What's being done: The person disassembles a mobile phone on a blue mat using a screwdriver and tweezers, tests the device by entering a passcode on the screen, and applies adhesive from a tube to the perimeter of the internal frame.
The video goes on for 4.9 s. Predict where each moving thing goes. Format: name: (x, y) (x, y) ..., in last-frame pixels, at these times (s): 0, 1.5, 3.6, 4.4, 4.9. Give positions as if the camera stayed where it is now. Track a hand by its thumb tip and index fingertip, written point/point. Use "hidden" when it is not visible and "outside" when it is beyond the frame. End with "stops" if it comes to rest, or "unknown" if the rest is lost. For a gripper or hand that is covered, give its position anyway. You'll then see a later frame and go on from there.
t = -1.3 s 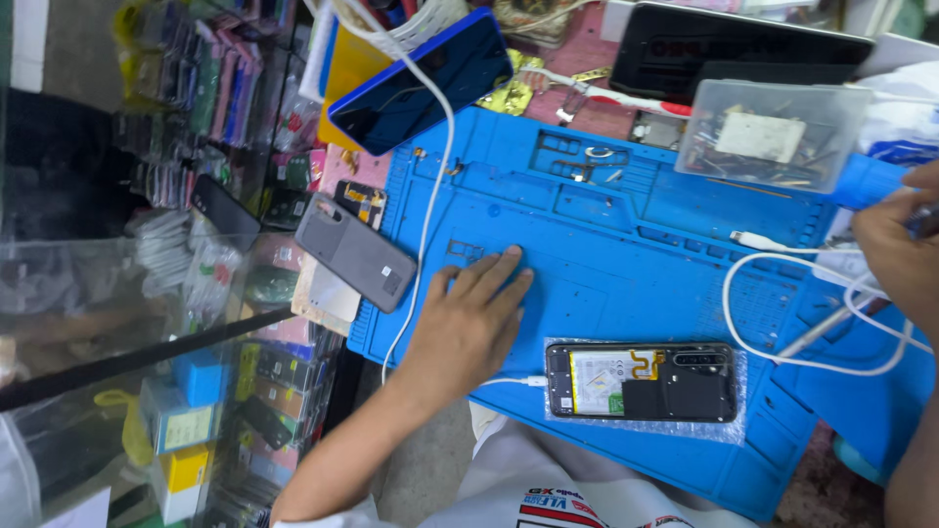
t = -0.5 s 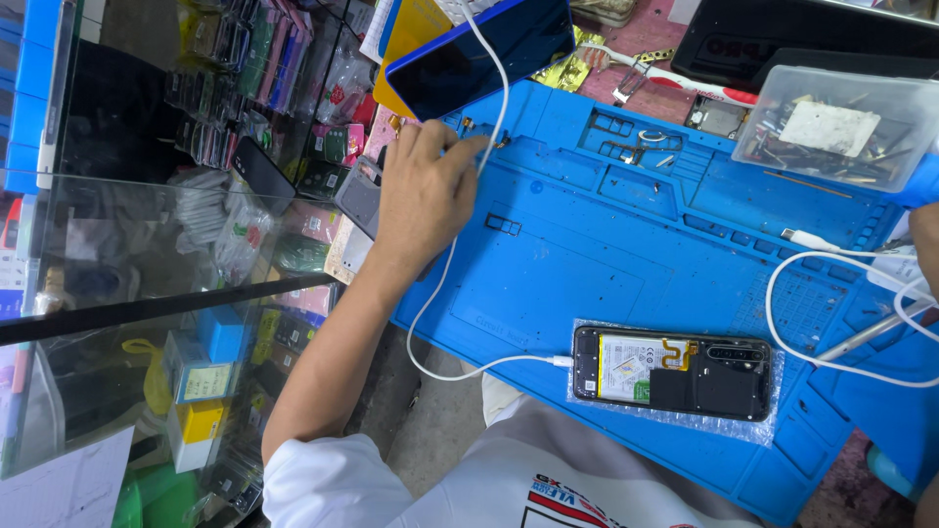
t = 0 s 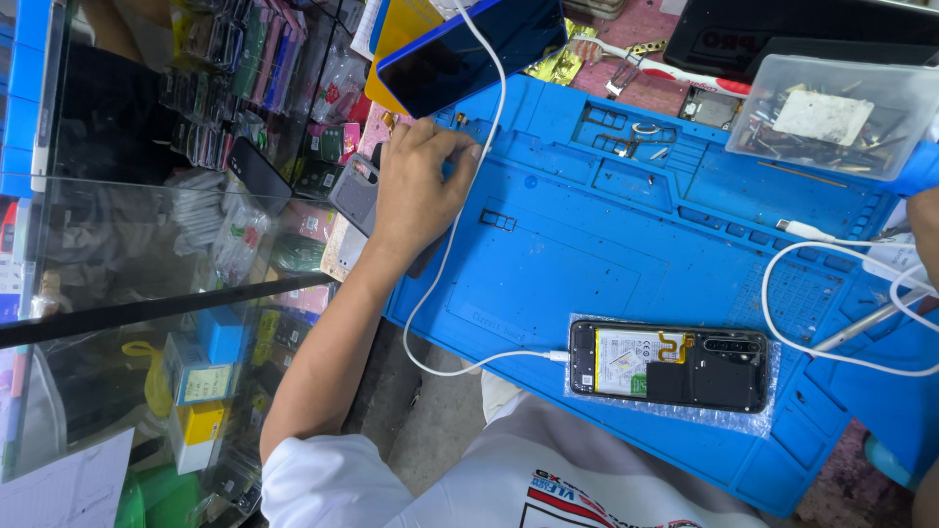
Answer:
left hand: (475, 153)/(470, 150) (466, 125)/(455, 118) (628, 33)/(613, 18) (569, 153)/(570, 143) outside/(607, 5)

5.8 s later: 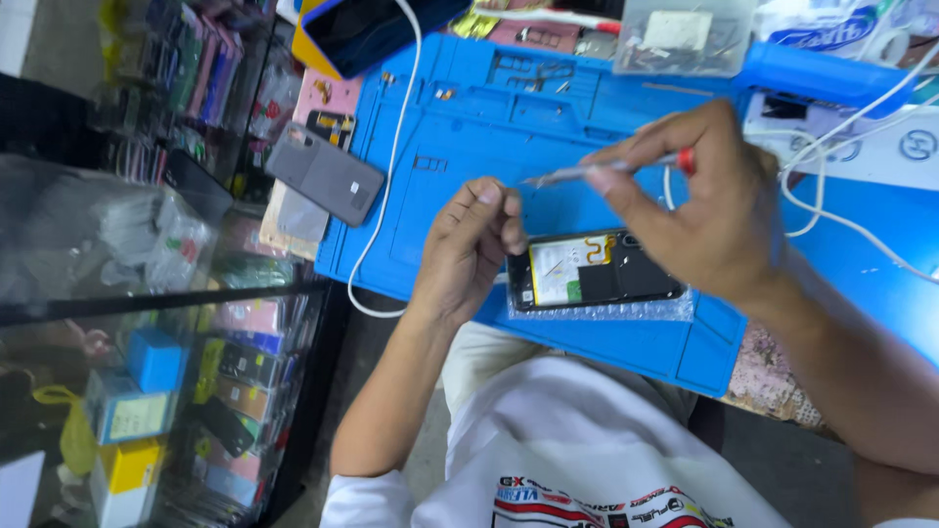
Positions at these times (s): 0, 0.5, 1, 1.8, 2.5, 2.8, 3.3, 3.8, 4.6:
black phone with back removed: (594, 271) (594, 271) (534, 264) (547, 237) (540, 237) (581, 232) (607, 251) (602, 254) (634, 231)
silver screwdriver with red cap: (605, 169) (529, 238) (531, 294) (509, 302) (490, 309) hidden hidden hidden (530, 289)
left hand: (488, 185)/(504, 195) (441, 230)/(461, 229) (506, 319)/(510, 294) (506, 322)/(506, 295) (509, 313)/(489, 273) (520, 314)/(508, 293) (530, 319)/(514, 298) (531, 313)/(511, 295) (531, 312)/(512, 288)
right hand: (594, 175)/(651, 145) (523, 238)/(568, 219) (518, 306)/(535, 281) (494, 321)/(491, 291) (499, 321)/(482, 289) (495, 322)/(491, 292) (514, 333)/(501, 315) (510, 333)/(496, 308) (508, 299)/(521, 268)

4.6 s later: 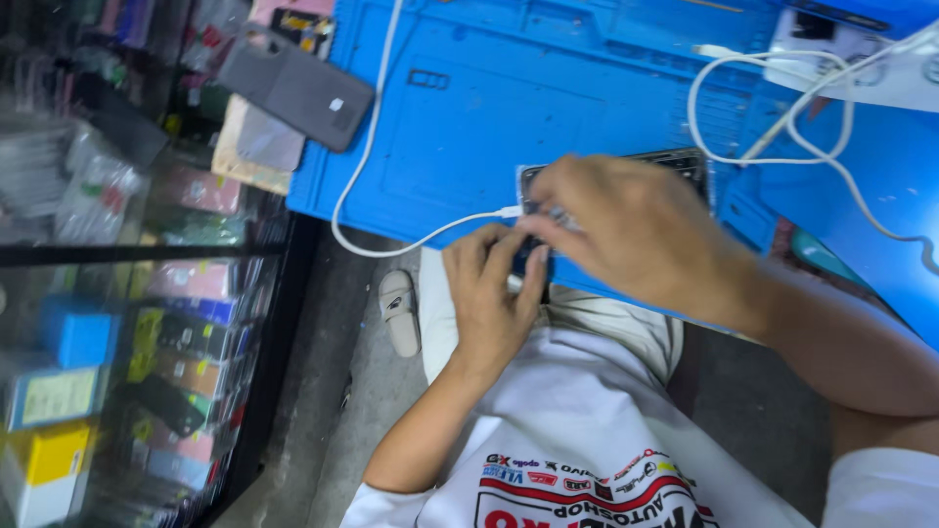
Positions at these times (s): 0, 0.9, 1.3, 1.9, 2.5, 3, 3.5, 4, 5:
black phone with back removed: (646, 167) (634, 208) (634, 208) (634, 208) (634, 208) (634, 208) (634, 208) (551, 191) (607, 211)
silver screwdriver with red cap: (558, 219) (907, 89) outside (931, 137) (787, 83) (680, 135) (663, 157) (583, 209) (598, 129)
left hand: (540, 255)/(523, 228) (528, 17)/outside (798, 140)/(807, 136) (800, 136)/(809, 116) (578, 114)/(582, 117) (504, 167)/(511, 177) (493, 182)/(494, 193) (529, 257)/(533, 230) (528, 241)/(530, 209)
right hand: (531, 232)/(548, 195) (859, 85)/(934, 37) (901, 132)/outside (897, 130)/outside (744, 79)/(864, 33) (642, 135)/(726, 96) (623, 169)/(699, 117) (556, 235)/(578, 183) (583, 119)/(607, 64)

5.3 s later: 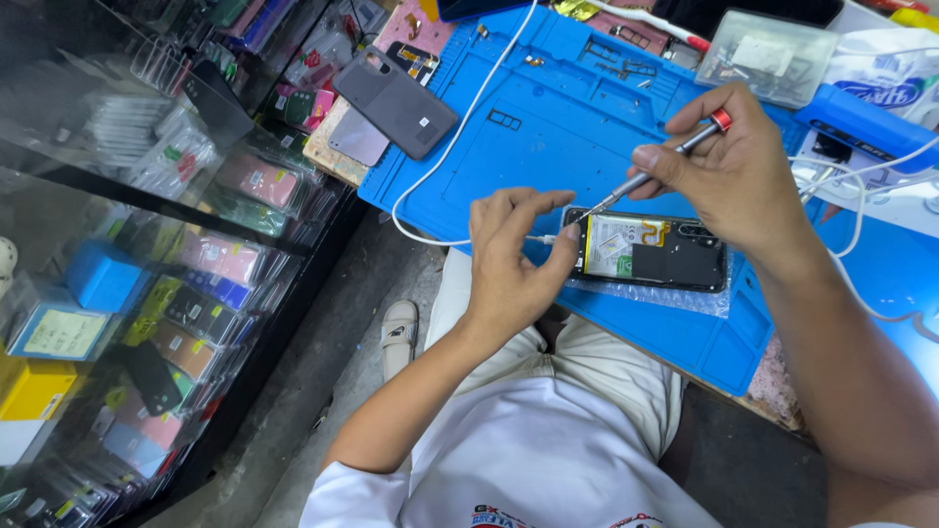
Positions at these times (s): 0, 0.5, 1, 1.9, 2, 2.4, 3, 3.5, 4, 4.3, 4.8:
black phone with back removed: (646, 251) (646, 251) (646, 251) (646, 251) (646, 251) (646, 251) (565, 251) (568, 251) (618, 246) stops
silver screwdriver with red cap: (653, 169) (681, 144) (685, 144) (689, 143) (688, 148) (636, 221) (600, 254) (591, 258) hidden hidden hidden
left hand: (569, 233)/(569, 204) (609, 191)/(604, 174) (603, 185)/(596, 173) (528, 195)/(523, 174) (501, 189)/(503, 163) (532, 303)/(526, 273) (547, 302)/(543, 279) (548, 302)/(544, 279) (540, 232)/(544, 211) (547, 214)/(545, 211) (549, 306)/(545, 299)
right hand: (649, 153)/(680, 122) (664, 132)/(707, 114) (671, 129)/(717, 111) (681, 131)/(731, 107) (679, 133)/(728, 110) (607, 225)/(652, 192) (574, 266)/(601, 234) (563, 271)/(588, 239) (565, 297)/(583, 273) (581, 288)/(581, 253) (560, 286)/(584, 273)

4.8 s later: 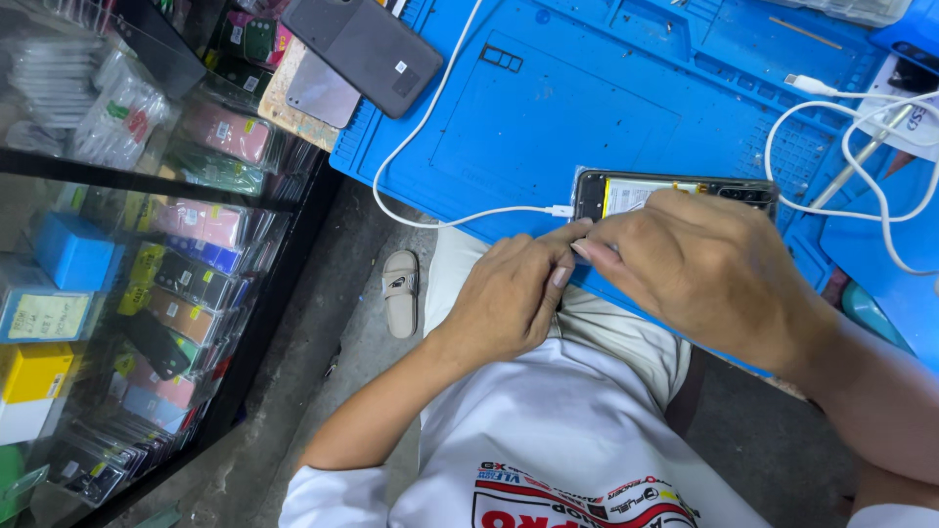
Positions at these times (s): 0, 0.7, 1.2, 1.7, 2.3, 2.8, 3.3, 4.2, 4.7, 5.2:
black phone with back removed: (660, 191) (649, 227) (649, 227) (649, 227) (649, 227) (649, 227) (624, 208) (700, 192) (722, 206) (698, 216)
silver screwdriver with red cap: hidden (679, 210) (694, 206) (690, 209) (714, 205) (703, 216) (645, 223) hidden hidden (866, 51)
left hand: (568, 269)/(563, 261) (529, 198)/(546, 195) (545, 208)/(558, 208) (537, 196)/(553, 199) (533, 190)/(552, 194) (541, 197)/(559, 198) (574, 255)/(586, 221) (579, 269)/(580, 242) (582, 278)/(580, 254) (577, 239)/(590, 203)
right hand: (584, 250)/(614, 236) (659, 206)/(739, 183) (670, 202)/(757, 175) (654, 216)/(728, 202) (672, 204)/(761, 182) (670, 227)/(717, 229) (630, 236)/(666, 212) (622, 257)/(607, 196) (606, 250)/(617, 208) (857, 67)/(883, 59)

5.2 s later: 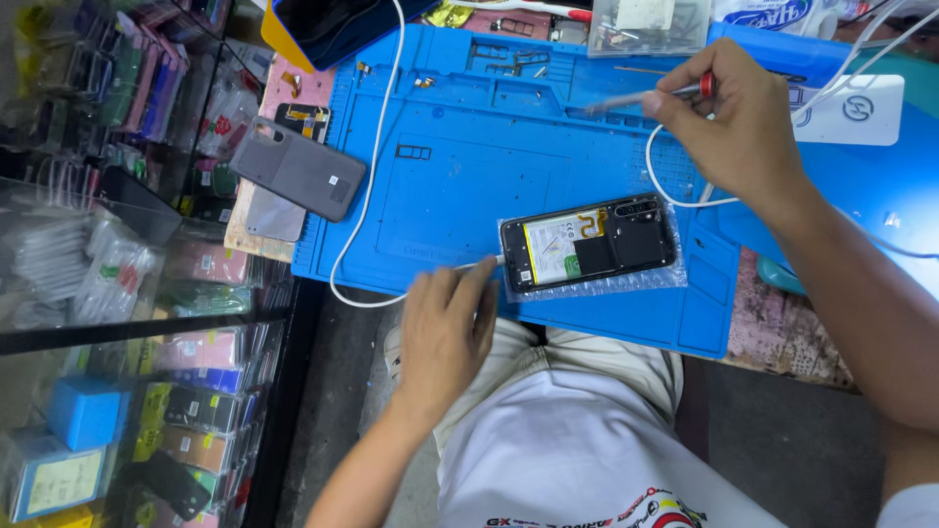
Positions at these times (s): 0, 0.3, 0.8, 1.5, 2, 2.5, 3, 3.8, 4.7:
black phone with back removed: (587, 243) (587, 243) (586, 254) (607, 248) (665, 143) (660, 160) (677, 163) (677, 154) (660, 177)
silver screwdriver with red cap: (648, 97) (630, 118) (646, 139) (646, 139) (646, 139) (646, 139) (646, 139) hidden hidden
black SIM card tray: (414, 151) (414, 151) (414, 151) (414, 151) (414, 151) (421, 178) (620, 119) (609, 105) hidden
white charging cable: (362, 217) (355, 239) (365, 219) (358, 226) stops
left hand: (491, 295)/(488, 265) (490, 288)/(488, 263) (496, 301)/(506, 244) (562, 278)/(567, 241) (587, 204)/(570, 166) (427, 180)/(421, 167) (613, 99)/(611, 100) (587, 98)/(624, 87) (620, 118)/(649, 62)
right hand: (651, 108)/(669, 96) (642, 158)/(654, 143) (635, 300)/(619, 226) (643, 270)/(637, 233) (663, 163)/(649, 130) (663, 168)/(653, 139) (688, 153)/(660, 133) (682, 157)/(667, 128) (672, 175)/(646, 144)

